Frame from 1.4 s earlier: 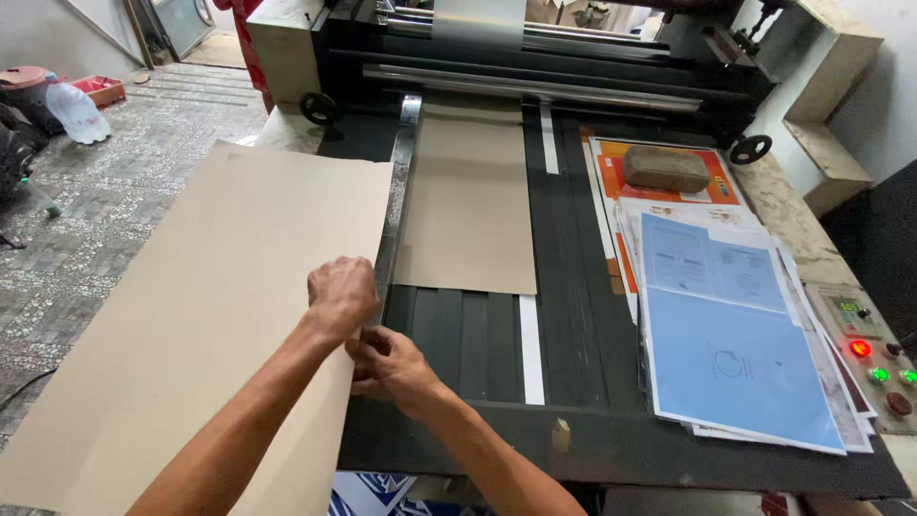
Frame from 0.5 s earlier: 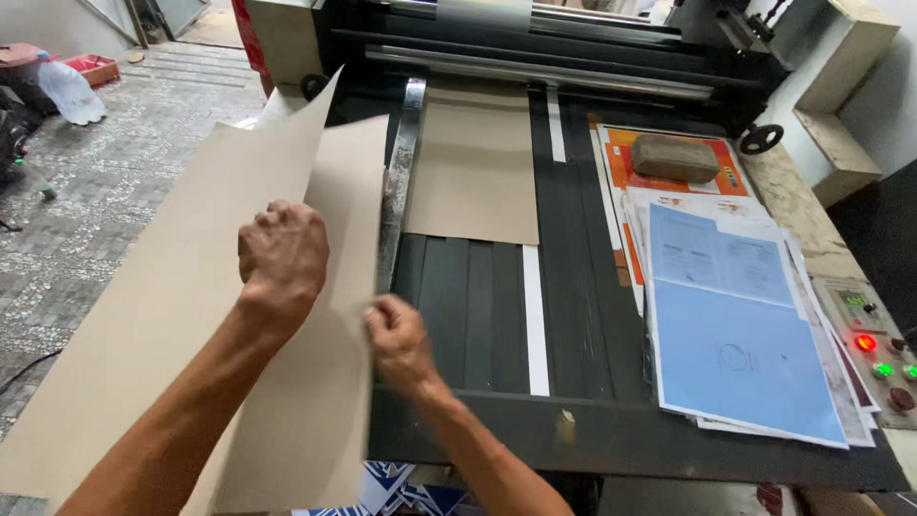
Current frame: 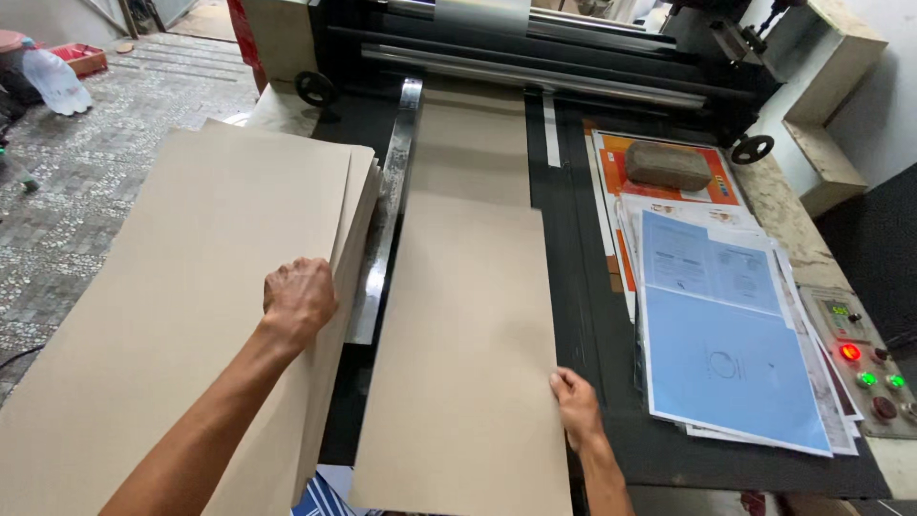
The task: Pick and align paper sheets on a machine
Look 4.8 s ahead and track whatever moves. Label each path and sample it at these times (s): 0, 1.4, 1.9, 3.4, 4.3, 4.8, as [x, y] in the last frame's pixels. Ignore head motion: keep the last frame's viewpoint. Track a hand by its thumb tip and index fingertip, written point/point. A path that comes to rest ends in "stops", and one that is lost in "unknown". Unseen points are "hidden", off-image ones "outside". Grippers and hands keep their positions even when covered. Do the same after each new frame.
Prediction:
beige paper sheet: [466, 358] [460, 287] [459, 265] [469, 119] hidden hidden
beige paper sheet: [193, 301] [190, 306] [194, 300] [410, 344] [457, 410] [459, 381]
left hand: [314, 290]/[318, 298] [321, 289]/[311, 289] [319, 291]/[309, 290] [353, 286]/[334, 275] [330, 326]/[297, 303] [339, 326]/[303, 303]
right hand: [552, 375]/[542, 371] [532, 312]/[539, 303] [529, 289]/[533, 278] [509, 403]/[505, 386] [537, 495]/[530, 479] [537, 452]/[550, 430]

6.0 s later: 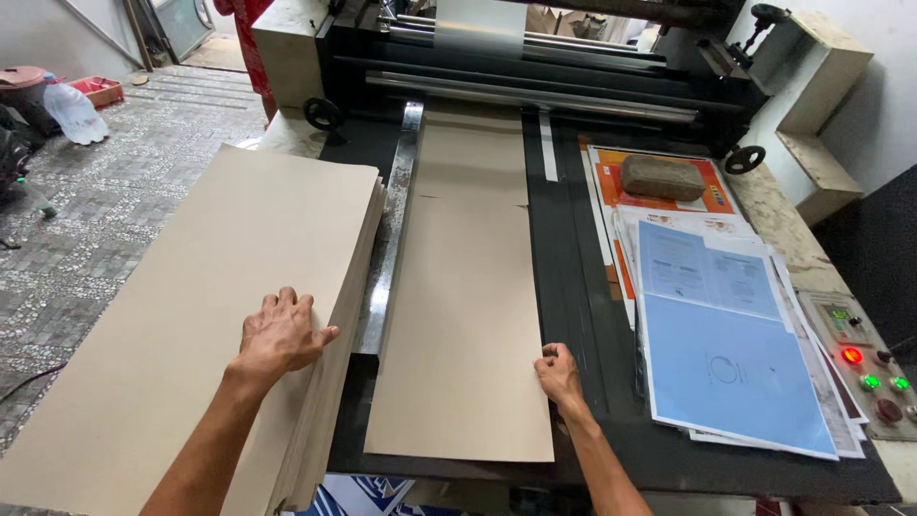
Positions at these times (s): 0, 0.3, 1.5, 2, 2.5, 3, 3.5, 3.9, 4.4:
beige paper sheet: [464, 318] [464, 309] [462, 248] [465, 163] stops
beige paper sheet: [222, 308] [222, 308] [202, 317] [209, 319] [387, 319] [473, 404] [458, 399] [461, 377] [462, 357]
left hand: [334, 330]/[307, 317] [331, 332]/[313, 330] [323, 328]/[312, 332] [327, 297]/[332, 309] [380, 274]/[365, 274] [344, 311]/[307, 285] stops
right hand: [535, 364]/[541, 353] [536, 345]/[539, 337] [531, 283]/[534, 287] [421, 332]/[417, 314] [492, 365]/[481, 363] [566, 478]/[557, 473] [548, 494]/[540, 490] [540, 462]/[532, 461] [535, 418]/[539, 408]

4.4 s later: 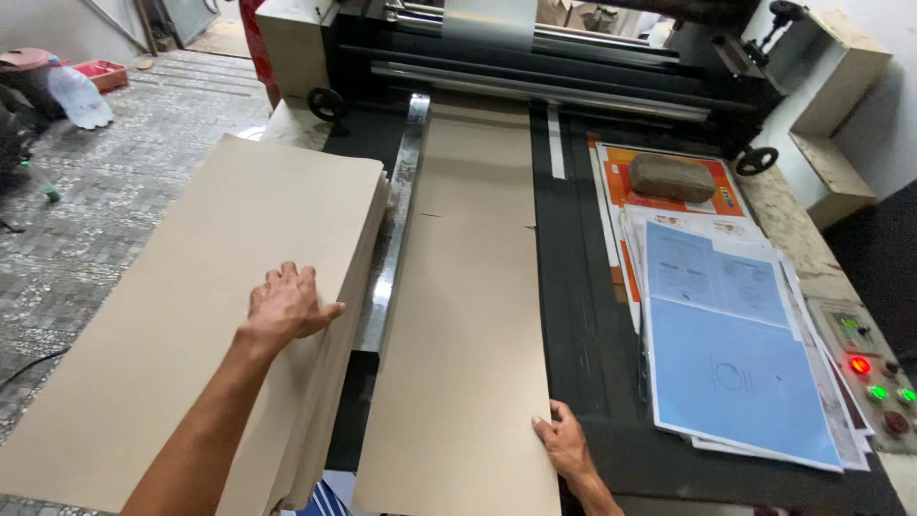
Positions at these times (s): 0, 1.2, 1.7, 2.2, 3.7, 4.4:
beige paper sheet: [463, 355] [469, 289] [472, 265] [471, 248] [500, 176] [500, 176]
beige paper sheet: [222, 301] [222, 301] [222, 301] [222, 301] [471, 403] [465, 397]
right hand: [535, 418]/[540, 408] [543, 339]/[543, 327] [541, 314]/[542, 305] [541, 287]/[541, 282] [550, 476]/[545, 463] [549, 467]/[556, 444]

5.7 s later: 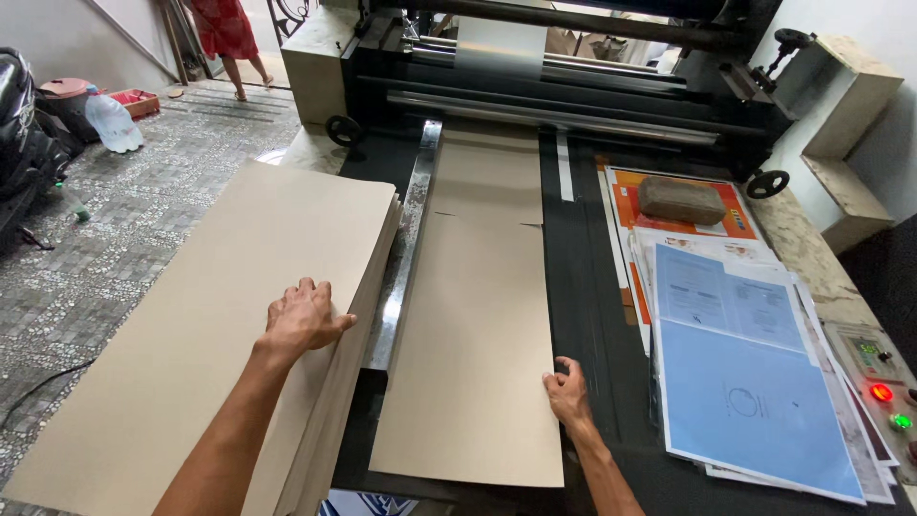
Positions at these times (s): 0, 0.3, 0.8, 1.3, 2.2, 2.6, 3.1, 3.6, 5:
beige paper sheet: [477, 337] [477, 323] [477, 303] [474, 274] [446, 233] stops
beige paper sheet: [236, 322] [236, 322] [236, 322] [236, 320] [430, 355] [479, 452] [464, 449] [457, 419] [467, 340]
left hand: [355, 316]/[325, 299] [352, 315]/[324, 308] [344, 321]/[323, 312] [336, 320]/[320, 320] [331, 305]/[309, 295] [358, 328]/[308, 299] [352, 321]/[308, 302] [352, 323]/[310, 304] [349, 324]/[310, 310]
right hand: [547, 373]/[555, 359] [546, 359]/[552, 347] [549, 342]/[548, 325] [535, 325]/[542, 313] [529, 417]/[523, 409] outside/[572, 513] outside/[571, 503] [555, 483]/[559, 461] [551, 378]/[551, 372]

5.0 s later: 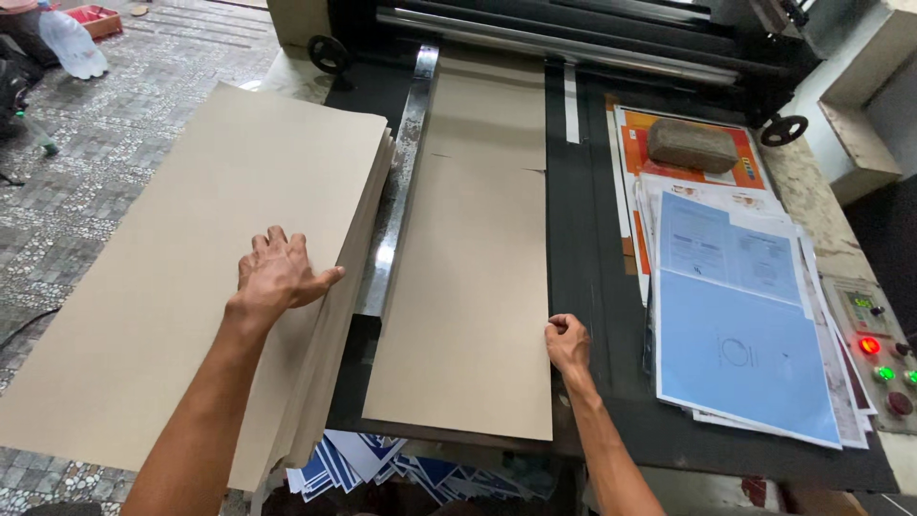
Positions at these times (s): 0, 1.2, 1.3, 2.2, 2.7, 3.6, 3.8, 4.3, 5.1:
beige paper sheet: [471, 290] [467, 233] [426, 204] stops
beige paper sheet: [215, 258] [215, 258] [214, 262] [478, 348] [475, 430] [454, 382] [455, 374] [458, 343] [462, 296]
left hand: [341, 269]/[298, 253] [334, 267]/[296, 261] [330, 269]/[305, 271] [354, 259]/[312, 235] [354, 265]/[318, 233] [348, 262]/[315, 243] [344, 264]/[313, 244] [345, 273]/[313, 248] [321, 303]/[320, 309]
right hand: [548, 326]/[548, 320] [544, 273]/[545, 265] [529, 276]/[530, 266] [567, 420]/[562, 401] [566, 486]/[559, 470] [539, 428]/[533, 421] [536, 415]/[535, 406] [537, 379]/[550, 365] [542, 334]/[550, 322]

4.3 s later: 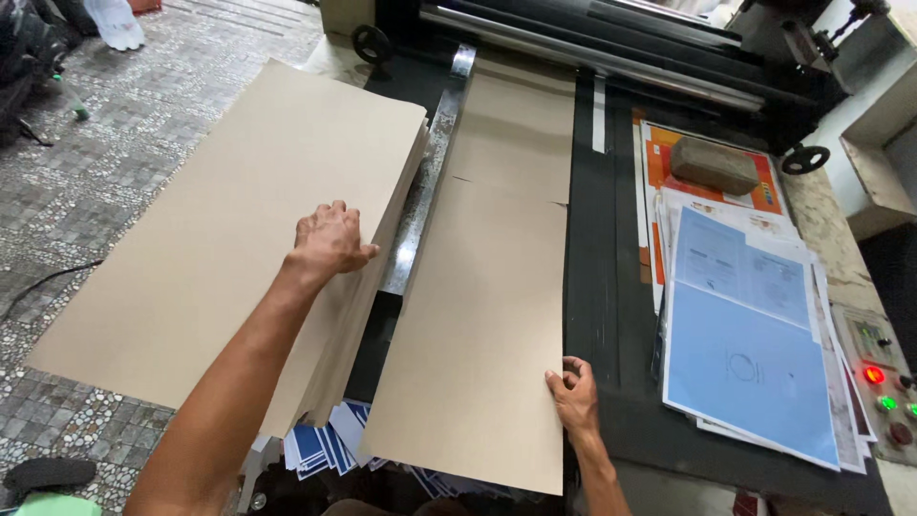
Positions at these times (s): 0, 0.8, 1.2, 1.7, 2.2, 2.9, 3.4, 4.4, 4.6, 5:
beige paper sheet: [484, 322] [490, 280] [492, 260] [498, 240] [504, 150] stops
beige paper sheet: [258, 226] [255, 228] [256, 229] [254, 227] [259, 222] [353, 252] [486, 384] [477, 361] [479, 347] [483, 323]
left hand: [379, 247]/[350, 221] [351, 275]/[348, 281] [348, 279]/[348, 286] [341, 274]/[341, 281] [361, 272]/[324, 259] [444, 263]/[431, 268] [374, 265]/[338, 231] stops
right hand: [549, 372]/[562, 361] [556, 331]/[564, 321] [556, 312]/[560, 302] [561, 283]/[566, 279] [500, 280]/[503, 268] [437, 323]/[435, 300] [571, 477]/[567, 458] [545, 440]/[542, 432] [545, 424]/[549, 410] [548, 394]/[561, 372]

